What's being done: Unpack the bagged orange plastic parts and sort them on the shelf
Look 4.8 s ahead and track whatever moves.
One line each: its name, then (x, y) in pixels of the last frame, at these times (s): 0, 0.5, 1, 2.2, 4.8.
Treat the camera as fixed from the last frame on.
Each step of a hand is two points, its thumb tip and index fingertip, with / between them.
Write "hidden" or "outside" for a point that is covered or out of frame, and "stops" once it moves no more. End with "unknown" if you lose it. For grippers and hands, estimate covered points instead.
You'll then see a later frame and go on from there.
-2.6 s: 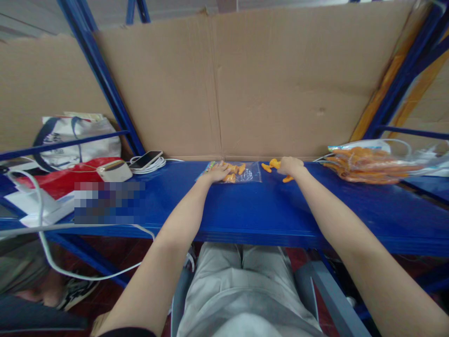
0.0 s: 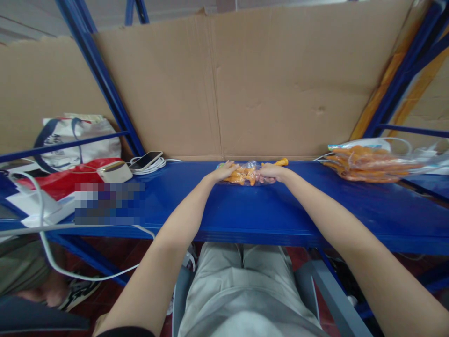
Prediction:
long orange plastic part: (281, 163) (281, 163) (281, 163) (276, 165) (267, 174)

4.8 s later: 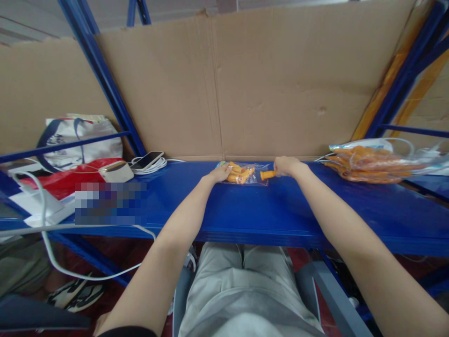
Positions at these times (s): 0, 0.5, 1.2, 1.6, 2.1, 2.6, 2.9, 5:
long orange plastic part: (268, 174) (258, 170) (256, 170) hidden hidden hidden hidden hidden
right hand: (277, 173)/(273, 171) (267, 172)/(263, 173) (262, 173)/(261, 174) (250, 176)/(251, 179) (253, 176)/(257, 177) (249, 176)/(252, 175) (245, 175)/(247, 176) (250, 174)/(252, 178)

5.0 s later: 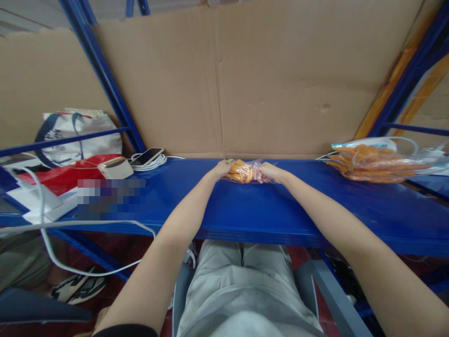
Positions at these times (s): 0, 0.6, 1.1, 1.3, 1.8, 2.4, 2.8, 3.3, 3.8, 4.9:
clear plastic bag with colorful header: (243, 171) (244, 171) (244, 176) (244, 175) (246, 184) (246, 187) (246, 186) (247, 187) (249, 185) (245, 184)
right hand: (251, 172)/(253, 176) (254, 156)/(256, 168) (261, 161)/(261, 162) (263, 158)/(266, 157) (256, 167)/(263, 171) (258, 169)/(259, 167) (259, 169)/(262, 167) (260, 172)/(258, 168) (263, 169)/(262, 165) (257, 161)/(263, 172)

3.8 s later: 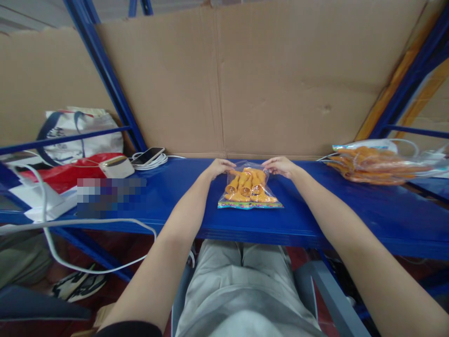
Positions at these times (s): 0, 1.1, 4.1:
clear plastic bag with colorful header: (249, 185) (245, 184) (369, 149)
left hand: (234, 170)/(235, 166) (229, 167)/(231, 172) (180, 161)/(168, 152)
right hand: (264, 169)/(263, 165) (257, 161)/(263, 173) (300, 171)/(291, 162)

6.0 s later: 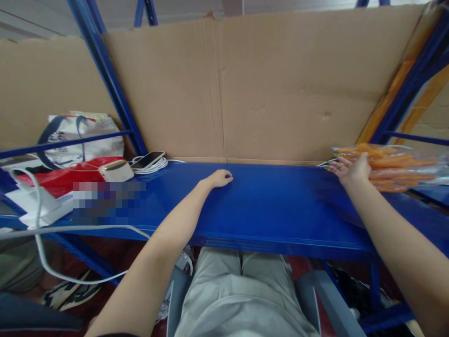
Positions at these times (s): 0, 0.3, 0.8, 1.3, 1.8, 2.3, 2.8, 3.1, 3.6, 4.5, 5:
clear plastic bag with colorful header: (375, 154) (375, 155) (339, 160) (304, 165) (269, 170) (258, 170) (254, 168) (256, 168) (263, 166) (258, 171) (257, 169)
left hand: (232, 178)/(233, 179) (232, 179)/(233, 179) (232, 179)/(233, 178) (232, 180)/(233, 178) (233, 180)/(237, 169) (247, 180)/(248, 183) (253, 178)/(254, 173) (241, 174)/(245, 174) (248, 169)/(248, 170) (241, 163)/(241, 166) (244, 171)/(241, 163)

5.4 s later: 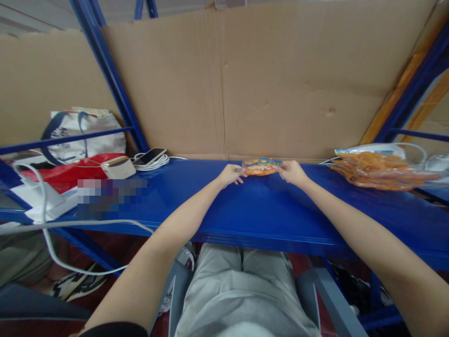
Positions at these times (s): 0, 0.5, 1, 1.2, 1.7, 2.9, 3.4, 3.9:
clear plastic bag with colorful header: (261, 168) (269, 161) (273, 164) (277, 162) (278, 151) (255, 155) (249, 133) (258, 161)
left hand: (247, 169)/(248, 173) (251, 170)/(254, 165) (262, 174)/(267, 171) (265, 173)/(267, 172) (262, 154)/(268, 156) (241, 145)/(244, 148) (234, 144)/(224, 127) (244, 153)/(246, 151)
right hand: (269, 165)/(277, 174) (280, 157)/(278, 157) (285, 159)/(285, 158) (288, 156)/(287, 156) (287, 144)/(286, 149) (273, 160)/(272, 170) (281, 142)/(280, 154) (270, 152)/(274, 155)

